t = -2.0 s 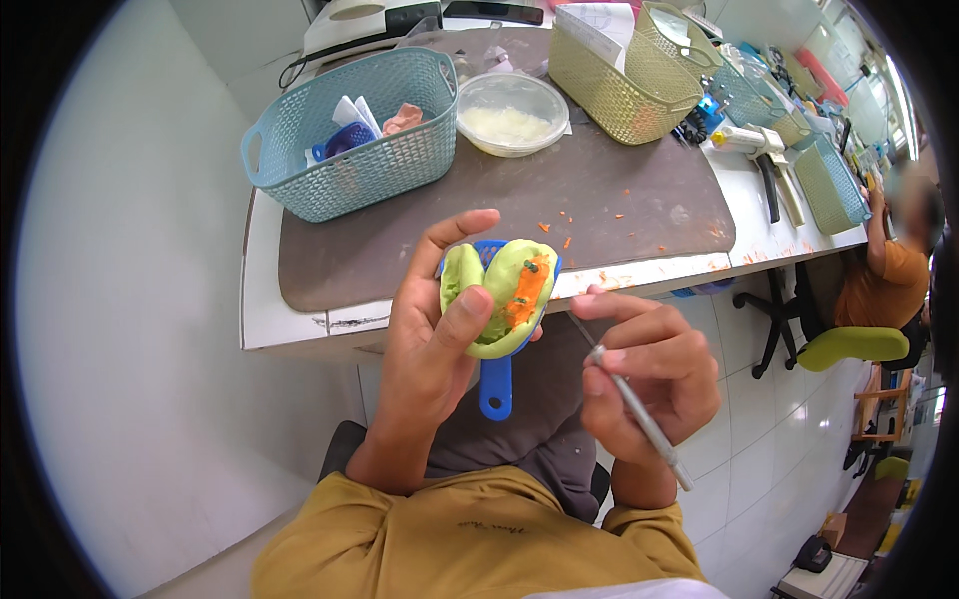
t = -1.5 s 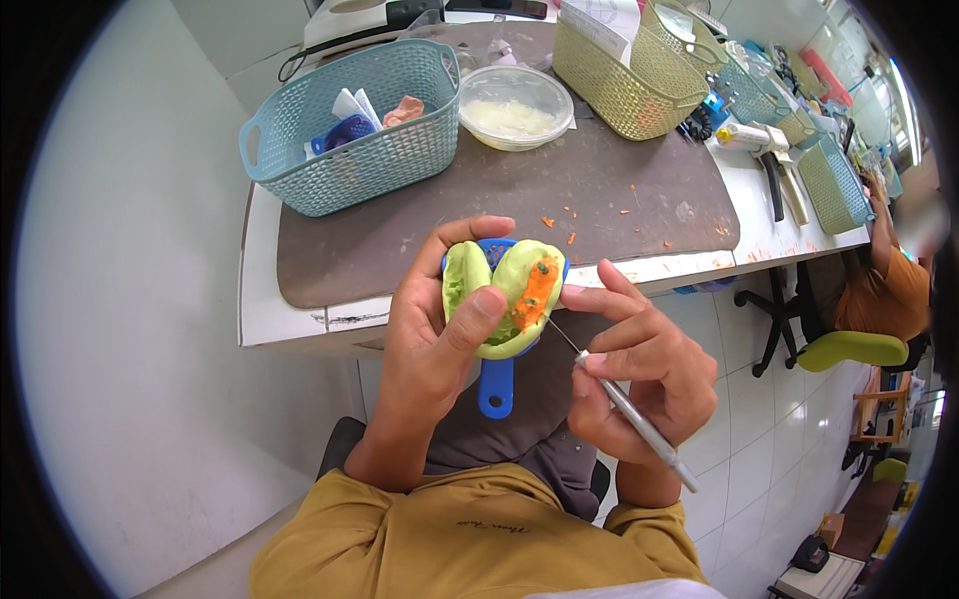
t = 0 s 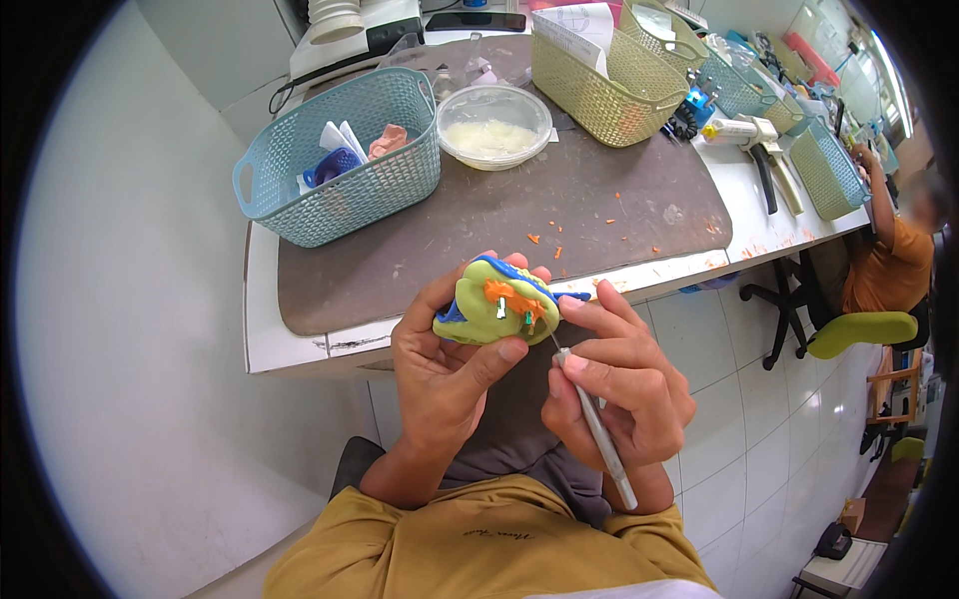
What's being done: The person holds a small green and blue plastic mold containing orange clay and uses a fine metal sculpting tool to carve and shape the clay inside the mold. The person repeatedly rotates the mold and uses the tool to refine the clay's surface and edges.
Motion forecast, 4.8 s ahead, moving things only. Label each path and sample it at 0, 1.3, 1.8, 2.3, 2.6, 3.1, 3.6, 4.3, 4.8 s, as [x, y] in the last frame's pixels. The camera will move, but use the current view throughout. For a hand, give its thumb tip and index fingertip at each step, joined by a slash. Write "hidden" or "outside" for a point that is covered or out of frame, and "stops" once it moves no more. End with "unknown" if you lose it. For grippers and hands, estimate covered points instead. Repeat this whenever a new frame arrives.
blue tray with green mold and orange clay: [498, 304] [504, 310] [504, 311] [504, 310] [514, 310] [528, 324] stops
metal sculpting knife: [592, 418] [646, 393] [651, 380] [673, 363] [625, 333] [661, 397] [615, 406] stops
left hand: [524, 352]/[483, 254] [522, 351]/[491, 255] [521, 346]/[493, 255] [523, 347]/[490, 254] [539, 348]/[496, 254] [547, 359]/[514, 269] [550, 368]/[523, 278] [545, 365]/[516, 281] [545, 366]/[509, 277]
right hand: [544, 358]/[574, 359] [580, 358]/[602, 343] [594, 353]/[617, 343] [624, 322]/[649, 314] [599, 304]/[608, 305] [624, 363]/[659, 348] [568, 367]/[605, 358] [567, 360]/[591, 353] [568, 365]/[593, 362]

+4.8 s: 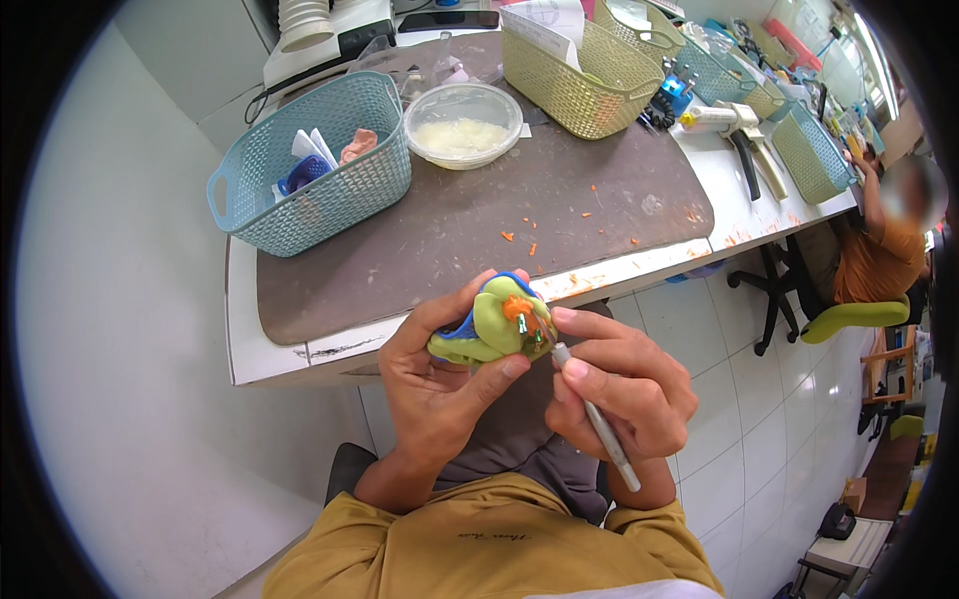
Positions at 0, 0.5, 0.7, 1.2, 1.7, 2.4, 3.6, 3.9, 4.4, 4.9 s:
blue tray with green mold and orange clay: [496, 322] [497, 320] [497, 318] [504, 316] [500, 326] [448, 343] [446, 360] [445, 361] [443, 360] [441, 349]
metal sculpting knife: [590, 407] [626, 393] [643, 375] [613, 341] [667, 305] [592, 404] [588, 419] [590, 417] [592, 414] [624, 376]
left hand: [523, 366]/[481, 278] [521, 364]/[484, 277] [521, 359]/[484, 274] [533, 353]/[491, 276] [520, 354]/[481, 288] [451, 377]/[433, 272] [460, 402]/[433, 277] [462, 400]/[432, 280] [455, 401]/[431, 292] [431, 378]/[430, 284]
right hand: [546, 364]/[569, 361] [593, 355]/[618, 344] [605, 342]/[633, 325] [551, 315]/[569, 286] [628, 247]/[635, 243] [550, 371]/[574, 358] [533, 396]/[552, 390] [530, 395]/[555, 386] [533, 391]/[565, 388] [576, 349]/[589, 334]

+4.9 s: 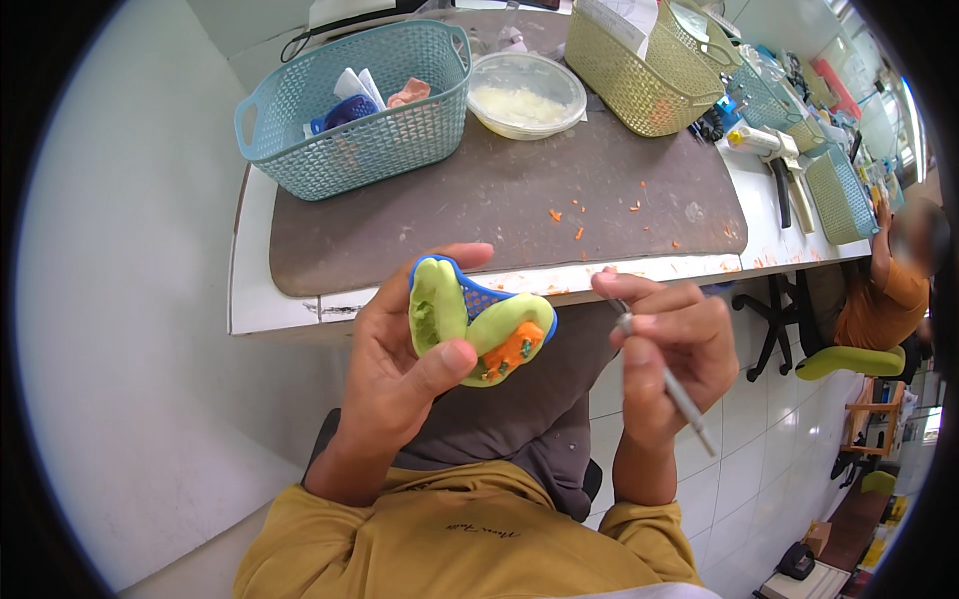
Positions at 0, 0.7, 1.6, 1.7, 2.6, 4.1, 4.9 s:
blue tray with green mold and orange clay: [479, 322] [483, 322] [480, 320] [479, 320] [477, 317] [456, 202] [465, 203]
metal sculpting knife: [664, 376] [596, 420] [594, 404] [593, 404] [644, 374] [579, 322] [567, 308]
left hand: [472, 352]/[472, 250] [474, 355]/[464, 273] [478, 356]/[463, 273] [477, 355]/[462, 272] [486, 330]/[469, 273] [451, 189]/[460, 158] [474, 226]/[465, 178]
right hand: [618, 342]/[637, 328] [554, 372]/[583, 372] [543, 353]/[572, 352] [542, 353]/[572, 351] [612, 343]/[639, 327] [538, 319]/[539, 284] [523, 295]/[542, 281]

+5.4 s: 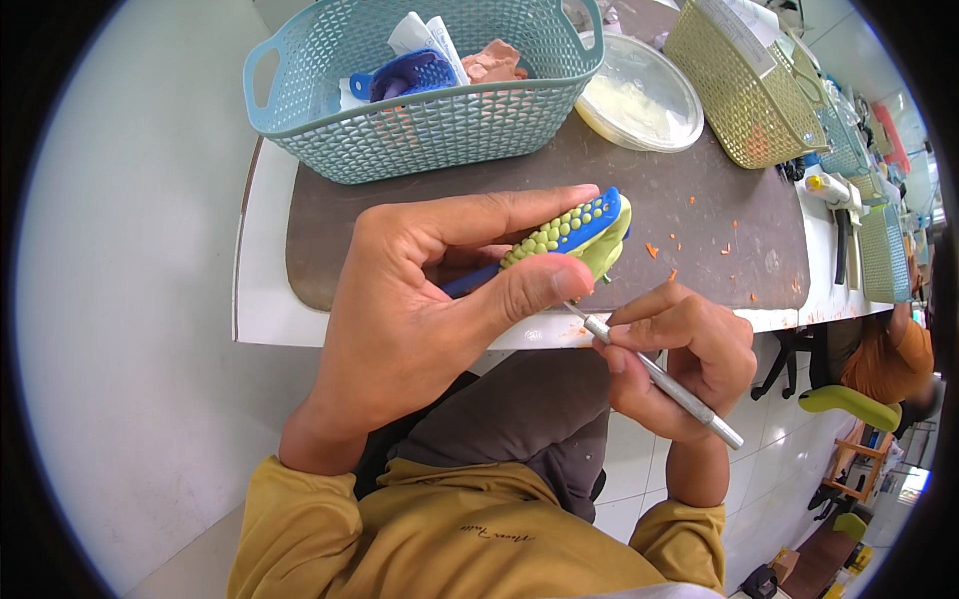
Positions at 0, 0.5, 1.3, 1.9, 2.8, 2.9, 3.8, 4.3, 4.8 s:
blue tray with green mold and orange clay: [572, 240] [573, 242] [570, 240] [574, 248] [569, 253] [571, 256] [572, 267] [539, 223] [552, 242]
left hand: [594, 279]/[570, 197] [590, 268]/[572, 198] [581, 259]/[569, 200] [584, 275]/[571, 204] [583, 285]/[563, 201] [588, 287]/[565, 202] [590, 309]/[562, 200] [461, 170]/[519, 146] [472, 173]/[536, 155]
right hand: [610, 345]/[626, 336] [610, 350]/[629, 340] [604, 347]/[625, 337] [617, 353]/[631, 340] [611, 359]/[622, 347] [612, 359]/[624, 346] [612, 365]/[623, 354] [626, 378]/[640, 351] [620, 382]/[638, 351]

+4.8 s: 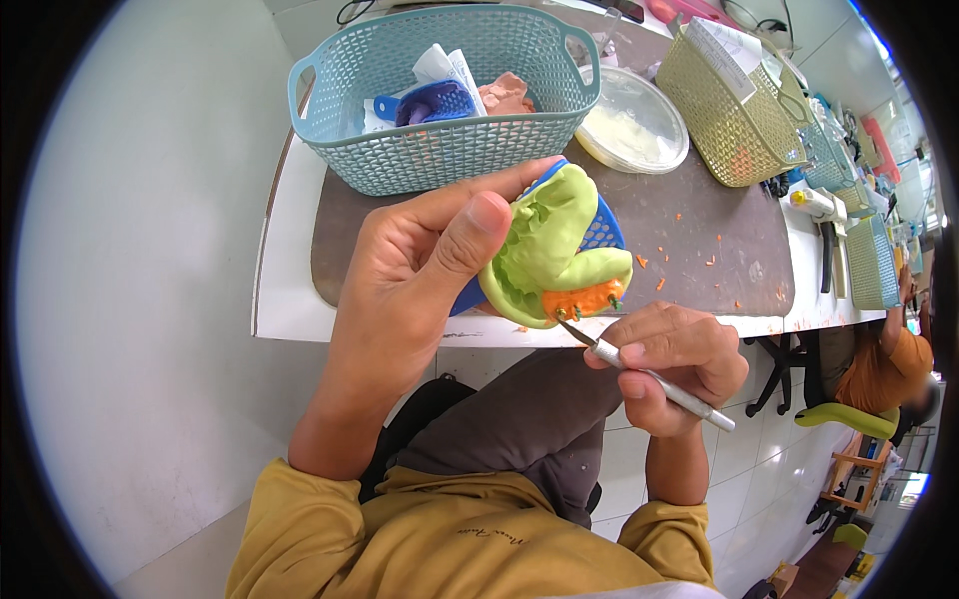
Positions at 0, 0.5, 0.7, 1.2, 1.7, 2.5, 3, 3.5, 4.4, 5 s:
blue tray with green mold and orange clay: [554, 247] [557, 248] [557, 233] [549, 227] [548, 233] [550, 238] [551, 241] [559, 235] [541, 224] [552, 253]
metal sculpting knife: [646, 376] [646, 375] [636, 382] [628, 399] [639, 390] [634, 395] [643, 386] [653, 366] [623, 392] [700, 330]
left hand: [493, 187]/[541, 176] [515, 199]/[548, 177] [530, 228]/[539, 170] [504, 217]/[519, 157] [498, 207]/[525, 157] unknown
right hand: [614, 372]/[629, 344] [606, 363]/[619, 338] [594, 357]/[613, 338] [581, 367]/[600, 360] [589, 366]/[615, 357] [584, 365]/[606, 356] [603, 365]/[617, 347] [615, 352]/[627, 340] [575, 358]/[597, 352] [610, 339]/[666, 298]

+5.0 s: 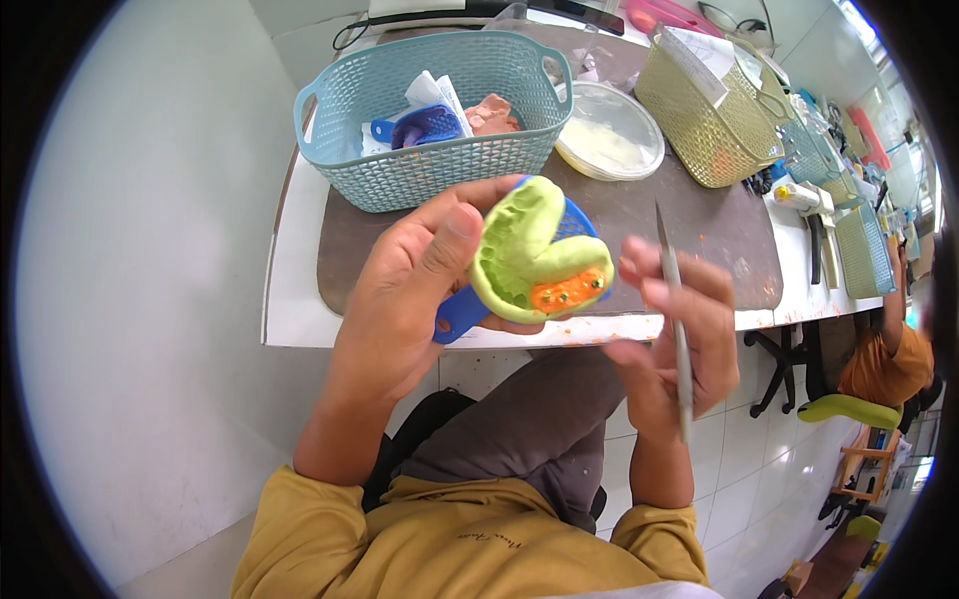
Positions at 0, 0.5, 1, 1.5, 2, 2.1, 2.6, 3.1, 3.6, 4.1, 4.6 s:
blue tray with green mold and orange clay: [535, 256] [579, 283] [582, 264] [563, 272] [565, 279] [566, 280] [567, 286] [568, 290] [555, 327] [558, 381] [547, 338]
metal sculpting knife: [677, 319] [682, 352] [694, 400] [654, 417] [654, 420] [655, 420] [658, 422] [659, 426] [650, 447] [648, 463] [683, 459]
left hand: [477, 204]/[518, 189] [557, 287]/[556, 223] [554, 308]/[545, 208] [571, 322]/[528, 199] [572, 323]/[536, 199] [573, 325]/[538, 199] [575, 326]/[542, 203] [584, 352]/[534, 205] [595, 393]/[528, 303] [594, 411]/[534, 389] [594, 412]/[495, 288]
right hand: [594, 334]/[642, 291] [573, 352]/[659, 308] [648, 381]/[688, 365] [617, 390]/[661, 388] [616, 382]/[649, 386] [617, 383]/[650, 387] [618, 386]/[646, 386] [622, 389]/[644, 389] [622, 403]/[639, 407] [619, 420]/[643, 421] [642, 410]/[680, 405]

